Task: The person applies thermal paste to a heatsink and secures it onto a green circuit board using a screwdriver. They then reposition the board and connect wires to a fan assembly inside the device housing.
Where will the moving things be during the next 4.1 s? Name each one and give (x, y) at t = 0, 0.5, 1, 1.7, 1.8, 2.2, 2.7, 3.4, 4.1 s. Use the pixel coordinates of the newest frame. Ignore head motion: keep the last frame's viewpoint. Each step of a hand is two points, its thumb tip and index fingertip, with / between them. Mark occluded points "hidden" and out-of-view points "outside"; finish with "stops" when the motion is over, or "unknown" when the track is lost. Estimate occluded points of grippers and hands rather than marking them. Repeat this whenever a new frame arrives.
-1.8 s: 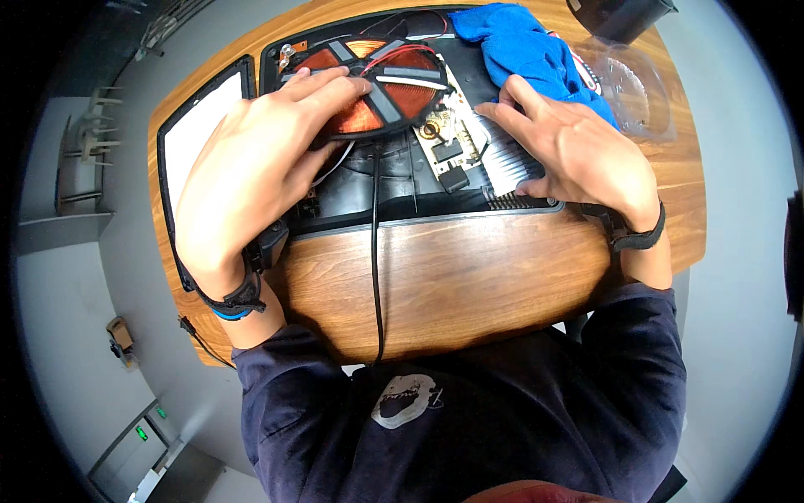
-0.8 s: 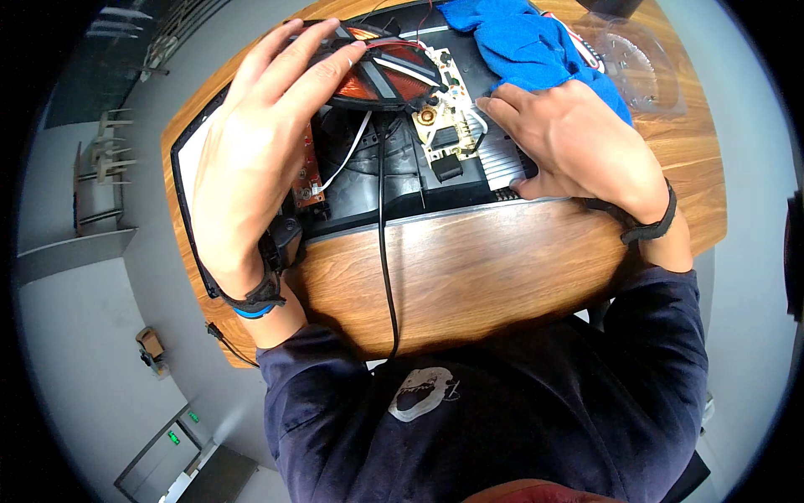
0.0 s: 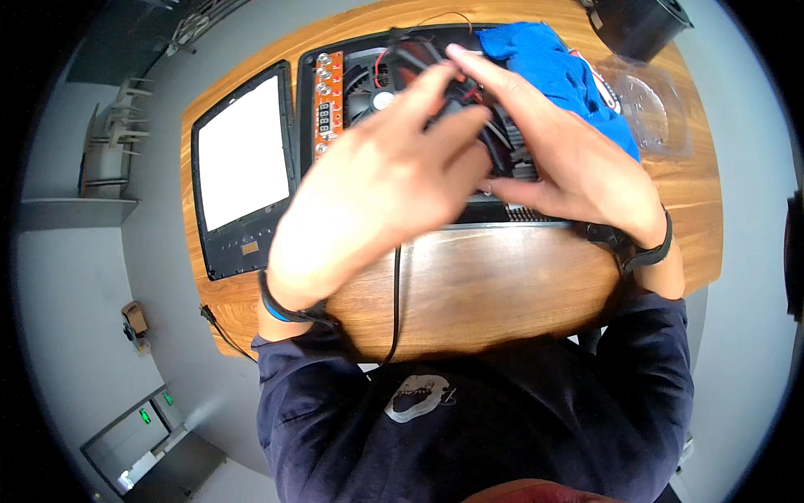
round copper induction coil: (452, 101) (510, 83) (519, 79) (518, 80) (519, 80) (519, 78) (513, 93) (494, 136) (520, 90)
orange display control board: (328, 113) (328, 113) (328, 113) (328, 113) (328, 113) (360, 69) (359, 77) (347, 74) (342, 84)
black power cord: (397, 283) (397, 283) (397, 283) (397, 283) (404, 262) (402, 257) (396, 266) (378, 266) (387, 270)
white ribbon cable: (367, 168) (367, 168) (367, 168) (425, 129) (423, 124) (426, 125) (426, 120) (407, 129) (408, 102)
left hand: (436, 166)/(469, 143) (451, 228)/(464, 192) (405, 170)/(399, 101) (382, 145)/(405, 134) (382, 137)/(400, 132) (392, 145)/(397, 132) (391, 132)/(397, 121) (381, 135)/(378, 106) (382, 131)/(382, 116)
right hand: (506, 182)/(459, 59) (536, 109)/(523, 54) (542, 98)/(539, 60) (541, 100)/(537, 65) (540, 100)/(536, 64) (540, 100)/(537, 66) (533, 121)/(528, 83) (543, 177)/(500, 120) (550, 116)/(540, 73)

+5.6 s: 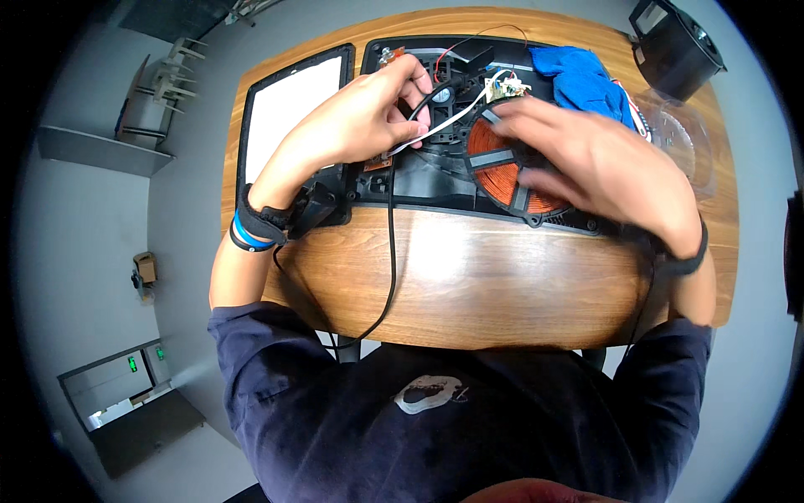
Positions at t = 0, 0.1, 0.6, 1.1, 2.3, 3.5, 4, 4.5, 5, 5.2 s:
orange display control board: (384, 107) (388, 106) (383, 82) (376, 85) (379, 85) (381, 107) stops
black power cord: (391, 239) (394, 238) (391, 230) (368, 222) outside (584, 5) (551, 17) (484, 10) stops
white ribbon cable: (446, 124) (443, 127) (446, 116) (443, 114) (430, 133) stops
left hand: (419, 128)/(427, 93) (425, 129)/(421, 101) (417, 138)/(398, 128) (410, 140)/(397, 138) (414, 141)/(401, 137) (414, 195)/(429, 156) (400, 208)/(417, 175) (388, 188)/(400, 149) (398, 179)/(400, 156) (400, 180)/(403, 160)
right hand: (530, 175)/(507, 130) (485, 132)/(465, 100) (452, 51)/(447, 39) (474, 22)/(450, 5) (447, 133)/(427, 106) outside (572, 22)/(559, 7) (528, 57)/(514, 37) (471, 86)/(460, 63) (440, 84)/(420, 53)

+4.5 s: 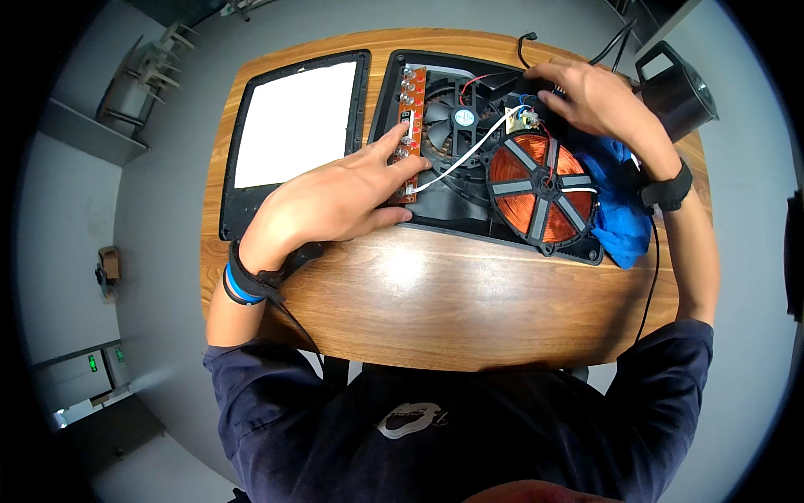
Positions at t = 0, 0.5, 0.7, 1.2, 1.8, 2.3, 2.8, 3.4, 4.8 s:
orange display control board: (410, 126) (411, 126) (412, 127) (423, 116) (421, 136) (414, 134) (414, 125) (408, 126) (404, 124)
left hand: (401, 207)/(415, 168) (414, 199)/(417, 175) (416, 201)/(419, 179) (410, 195)/(417, 174) (371, 195)/(397, 133) (350, 205)/(371, 173) (354, 209)/(374, 177) (355, 212)/(377, 176) (362, 222)/(393, 182)
right hand: (545, 92)/(534, 70) (496, 115)/(486, 89) (463, 108)/(447, 73) (434, 111)/(423, 64) (415, 107)/(409, 81) (435, 187)/(416, 167) (427, 172)/(409, 155) (419, 170)/(402, 156) (493, 141)/(479, 92)

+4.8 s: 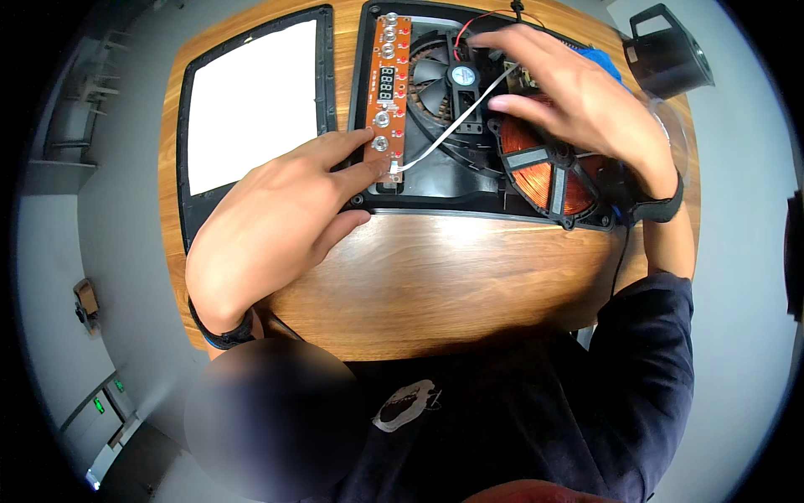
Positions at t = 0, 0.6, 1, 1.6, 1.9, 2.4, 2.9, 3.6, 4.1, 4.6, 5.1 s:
round copper induction coil: (559, 157) (552, 151) (560, 143) (577, 115) (588, 81) (597, 79) (622, 68) (627, 93) (646, 116) (641, 118) (611, 100)
cream circuit board with heatsink: (519, 80) (519, 80) (533, 65) (554, 34) (546, 29) (530, 19) (547, 5) (555, 22) (581, 31) (580, 29) (540, 22)
black power cord: (518, 8) (518, 8) (518, 8) (518, 8) (518, 8) (518, 8) (518, 8) (518, 8) outside outside (540, 32)
left hand: (354, 216)/(384, 163) (358, 210)/(369, 163) (363, 210)/(371, 162) (360, 211)/(377, 161) (356, 210)/(371, 163) (360, 210)/(377, 164) (361, 211)/(378, 161) outside outside outside (424, 32)/(460, 13)
right hand: (498, 105)/(481, 48) (537, 131)/(546, 76) (543, 110)/(562, 84) (582, 80)/(600, 72) (602, 20)/(615, 47) (606, 42)/(628, 46) (629, 43)/(664, 47) (617, 65)/(642, 51) (624, 82)/(651, 67) (620, 69)/(640, 55) (582, 35)/(581, 25)

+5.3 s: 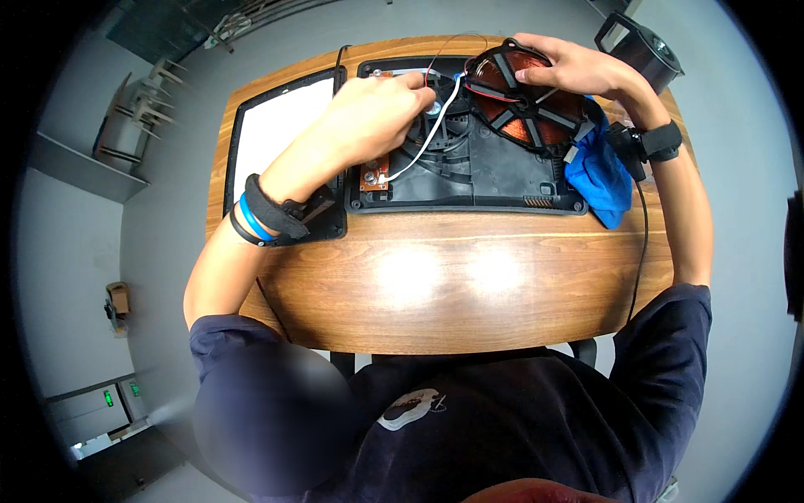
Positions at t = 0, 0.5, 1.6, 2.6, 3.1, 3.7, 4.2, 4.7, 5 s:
round copper induction coil: (528, 101) (542, 90) (520, 112) stops
orange display control board: (374, 170) (374, 170) (372, 122) (370, 139) (367, 129) (373, 95) (377, 104) (393, 106) (399, 130)
black power cord: (389, 78) (344, 85) (344, 61) (419, 173) (436, 198) (463, 246) (432, 201) (538, 212) (567, 190)
white ribbon cable: (431, 135) (431, 135) (411, 97) (420, 96) (415, 89) (426, 90) (433, 88) (442, 93) (441, 97)
left hand: (410, 112)/(420, 102) (427, 136)/(418, 116) (398, 108)/(399, 97) (399, 116)/(378, 118) (393, 102)/(374, 103) (403, 106)/(384, 104) (403, 99)/(394, 91) (412, 109)/(402, 106) (415, 115)/(410, 109)
right hand: (515, 71)/(505, 47) (546, 67)/(537, 34) (442, 140)/(417, 108) (468, 172)/(472, 153) (511, 215)/(498, 201) (468, 203)/(460, 166) (449, 235)/(450, 217) (571, 239)/(564, 231) (585, 203)/(588, 202)

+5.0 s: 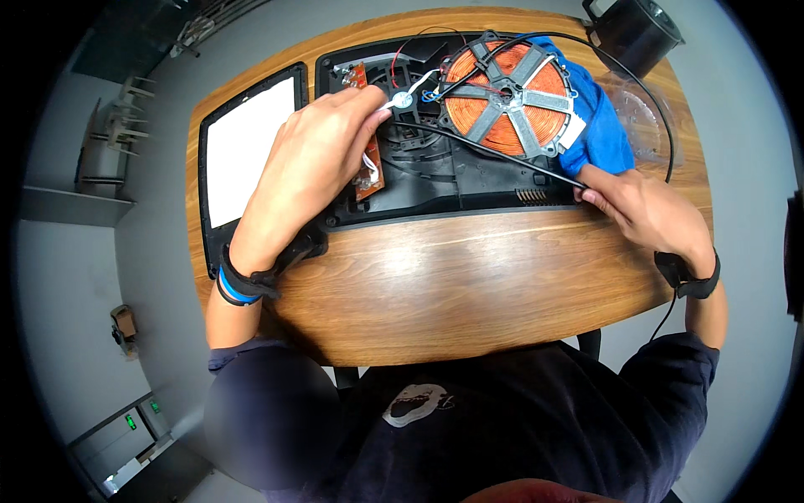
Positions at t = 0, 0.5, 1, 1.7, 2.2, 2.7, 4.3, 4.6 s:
orange display control board: (364, 136) (350, 134) (351, 133) (347, 135) (347, 135) (353, 140) (348, 128) (348, 128)
black power cord: (565, 180) (583, 155) (692, 190) (655, 196) stops
white ribbon cable: (408, 92) (388, 102) (429, 150) stops
left hand: (381, 114)/(375, 107) (357, 142)/(368, 108) (369, 145)/(355, 99) (353, 185)/(337, 105) (345, 181)/(340, 138) (308, 216)/(325, 153) (334, 209)/(331, 159) (334, 211)/(334, 150)
right hand: (586, 195)/(589, 191) (607, 170)/(591, 162) (696, 184)/(696, 186) (612, 147)/(611, 135) (373, 124)/(354, 111) (367, 158)/(352, 154) (416, 96)/(393, 67) (553, 80)/(552, 47)

